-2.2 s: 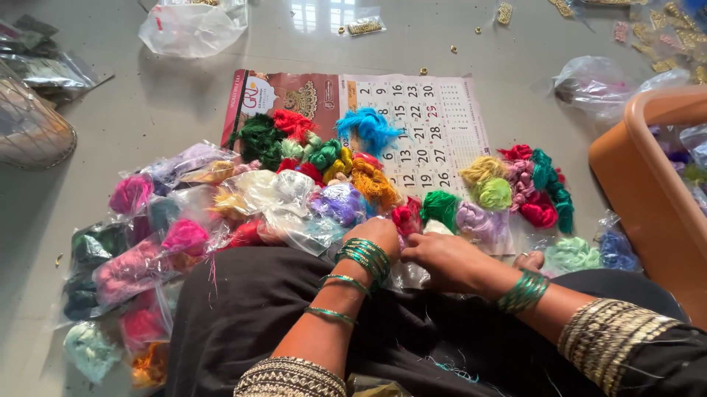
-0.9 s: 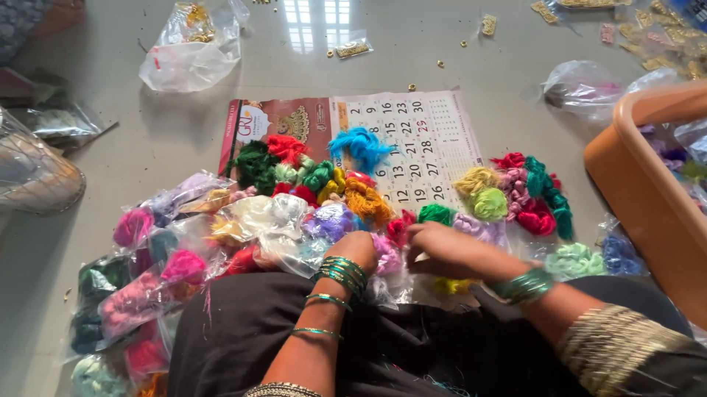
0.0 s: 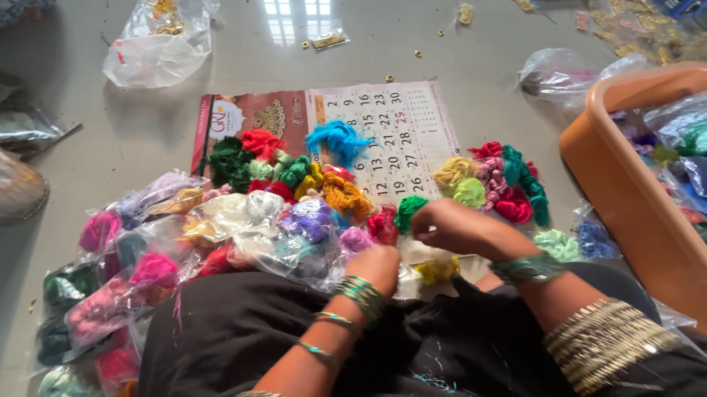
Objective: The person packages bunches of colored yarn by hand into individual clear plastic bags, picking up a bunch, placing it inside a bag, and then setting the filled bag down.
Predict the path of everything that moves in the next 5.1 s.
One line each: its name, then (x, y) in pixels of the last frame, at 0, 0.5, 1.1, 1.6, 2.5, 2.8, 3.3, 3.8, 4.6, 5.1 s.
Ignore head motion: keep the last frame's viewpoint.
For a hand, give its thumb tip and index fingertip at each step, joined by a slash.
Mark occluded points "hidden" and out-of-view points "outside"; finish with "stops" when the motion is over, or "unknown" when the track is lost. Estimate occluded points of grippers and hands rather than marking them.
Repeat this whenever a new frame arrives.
bright blue yarn bunch: (337, 141) (337, 141) (337, 141) (337, 141) (420, 186) (442, 163) (387, 181) (378, 186) (369, 207) (364, 225)
small clear plastic bag: (407, 265) (380, 253) (346, 262) (300, 232) (223, 171) (342, 180) (362, 187) (359, 185) (359, 209) (360, 228)
left hand: (388, 272)/(388, 273) (378, 238)/(363, 243) (386, 284)/(365, 200) (356, 273)/(346, 216) (327, 197)/(266, 146) (375, 208)/(339, 141) (388, 216)/(360, 151) (396, 224)/(362, 161) (393, 239)/(390, 185) (390, 243)/(398, 191)
right hand: (426, 239)/(429, 234) (400, 231)/(383, 231) (382, 279)/(363, 251) (383, 202)/(369, 196) (429, 177)/(420, 173) (454, 140)/(429, 127) (394, 195)/(396, 160) (442, 182)/(422, 149) (391, 256)/(372, 217) (387, 226)/(372, 237)

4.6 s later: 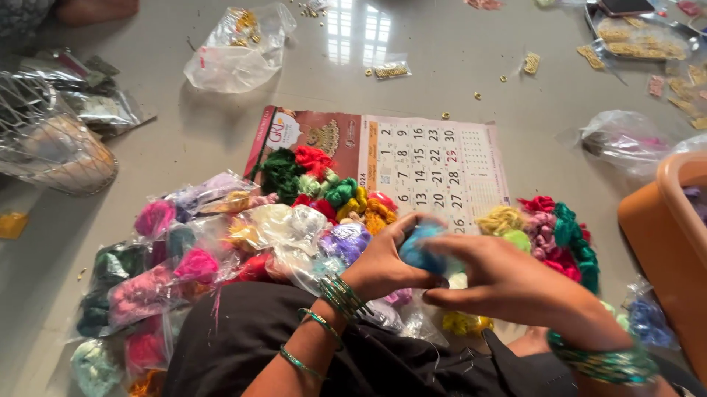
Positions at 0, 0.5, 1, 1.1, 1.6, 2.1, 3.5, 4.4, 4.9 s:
bright blue yarn bunch: (425, 247) (415, 263) (441, 231) (444, 231) (528, 276) (511, 295) stops
small clear plastic bag: (423, 251) (416, 269) (445, 228) (448, 226) (529, 279) (513, 297) stops
small clear plastic bag: hidden hidden hidden hidden (421, 321) (427, 317) (411, 212) (399, 222) (388, 207)
left hand: (435, 278)/(439, 223) (431, 282)/(447, 230) (415, 244)/(425, 222) (411, 246)/(424, 223) (419, 299)/(432, 296) (397, 299)/(397, 298) (390, 228)/(371, 199) (412, 237)/(385, 198) (391, 228)/(392, 212)
right hand: (434, 297)/(420, 253) (430, 264)/(413, 272) (476, 220)/(462, 219) (481, 220)/(467, 213) (521, 242)/(527, 237) (476, 245)/(476, 236) (441, 221)/(446, 198) (418, 225)/(411, 202) (414, 254)/(400, 229)

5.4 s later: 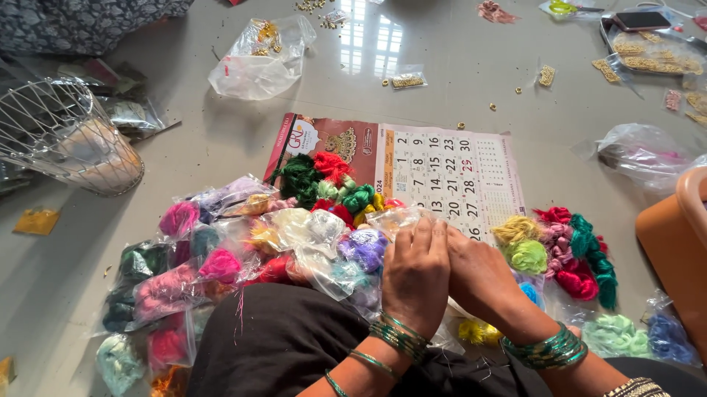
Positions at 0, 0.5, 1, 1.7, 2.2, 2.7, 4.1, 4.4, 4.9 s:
emerald green yarn bunch: (358, 198) (358, 198) (411, 179) (459, 219) (423, 255) (431, 241) (414, 240) (412, 234) (424, 241)
small clear plastic bag: (398, 221) (292, 177) (301, 186) (356, 198) (394, 225) (417, 238) (408, 243) (409, 239) (422, 245)
mustard yellow yarn bunch: (371, 210) (371, 210) (393, 189) (401, 180) stops
left hand: (437, 249)/(438, 223) (293, 181)/(290, 177) (296, 189)/(294, 179) (347, 216)/(353, 190) (424, 250)/(429, 220) (420, 241)/(422, 208) (408, 242)/(410, 213) (402, 239)/(411, 216) (419, 256)/(435, 235)
right hand: (436, 259)/(433, 234) (397, 218)/(396, 209) (427, 183)/(431, 182) (464, 228)/(462, 214) (438, 242)/(420, 236) (434, 257)/(423, 222) (437, 265)/(426, 235) (435, 280)/(410, 244) (430, 281)/(427, 275)

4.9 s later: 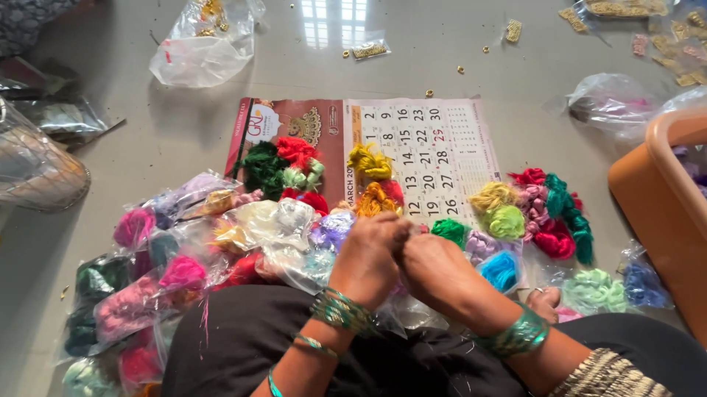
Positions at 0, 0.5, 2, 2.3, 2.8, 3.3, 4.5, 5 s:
emerald green yarn bunch: (393, 231) (406, 236) (414, 301) stops
small clear plastic bag: (392, 235) (406, 240) (411, 305) stops
bag of pink yarn: (567, 314) (567, 314) (567, 314) (571, 263) (405, 248) (439, 306) stops
mint green yarn bunch: (594, 290) (594, 290) (594, 290) (594, 290) hidden hidden (572, 276) (526, 237)
bag of slate blue yarn: (642, 283) (642, 283) (642, 283) (642, 283) (642, 283) (642, 283) (608, 269) (575, 263)
left hand: (391, 246)/(405, 223) (419, 254)/(421, 220) (364, 229)/(358, 229) (357, 224)/(355, 222) (396, 251)/(399, 238) (403, 287)/(390, 279) (419, 255)/(405, 248) (413, 243)/(404, 241)
right hand: (406, 269)/(403, 263) (423, 254)/(411, 242) (573, 292)/(577, 264) (582, 238)/(579, 237) (456, 206)/(441, 200) (472, 234)/(457, 214) (594, 294)/(603, 271) (527, 242)/(540, 239)

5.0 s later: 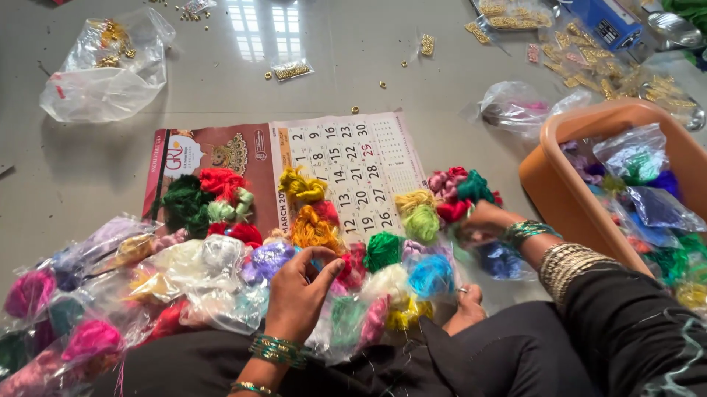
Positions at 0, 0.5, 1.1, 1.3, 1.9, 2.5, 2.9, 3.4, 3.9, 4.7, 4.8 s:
small clear plastic bag: hidden hidden hidden hidden (523, 223) (332, 242) (326, 232) (323, 253) (344, 256) (266, 258) (268, 244)
left hand: (340, 264)/(332, 261) (342, 261)/(334, 259) (327, 269)/(325, 268) (320, 269)/(318, 267) (320, 254)/(324, 248) (308, 234)/(319, 239) (316, 234)/(337, 247) (317, 247)/(308, 249) (335, 266)/(331, 271) (224, 238)/(233, 229) (229, 236)/(218, 224)
right hand: (462, 238)/(473, 234) (507, 264)/(507, 258) (542, 293)/(543, 273) (575, 314)/(594, 288) (532, 197)/(525, 180) (381, 213)/(372, 193) (343, 261)/(335, 244) (336, 271)/(330, 250) (344, 282)/(349, 278) (318, 196)/(317, 171) (308, 200)/(314, 166)

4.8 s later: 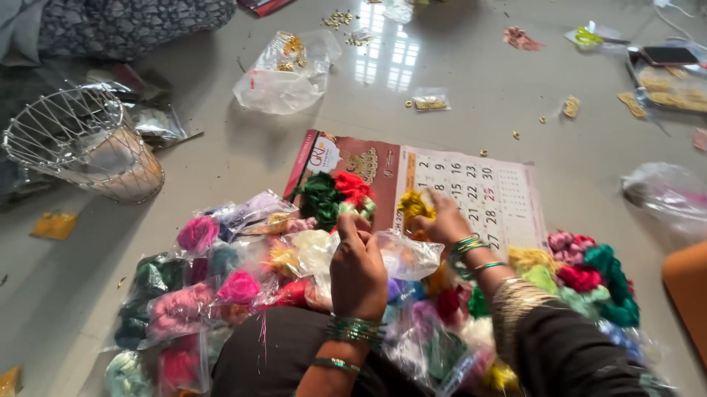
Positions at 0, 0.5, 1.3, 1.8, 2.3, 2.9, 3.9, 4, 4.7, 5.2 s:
mustard yellow yarn bunch: (416, 208) (485, 241) (485, 287) (487, 280) (475, 271) (498, 286) (494, 309) stops
small clear plastic bag: (407, 255) (419, 240) (445, 249) (452, 252) (449, 257) (487, 284) (493, 307) stops
small clear plastic bag: hidden hidden hidden hidden hidden hidden hidden hidden (614, 322) (485, 250)
left hand: (373, 237)/(366, 224) (396, 257)/(398, 231) (466, 303)/(460, 260) (466, 305)/(461, 262) (460, 308)/(474, 258) (464, 316)/(490, 273) (447, 318)/(459, 315) (449, 317)/(459, 313) (458, 293)/(464, 282) (440, 259)/(446, 256)
right hand: (418, 223)/(431, 193) (489, 241)/(469, 230) (474, 290)/(455, 270) (469, 287)/(462, 269) (479, 285)/(463, 267) (507, 275)/(505, 263) outside outside (683, 319)/(677, 306) (548, 243)/(542, 240)

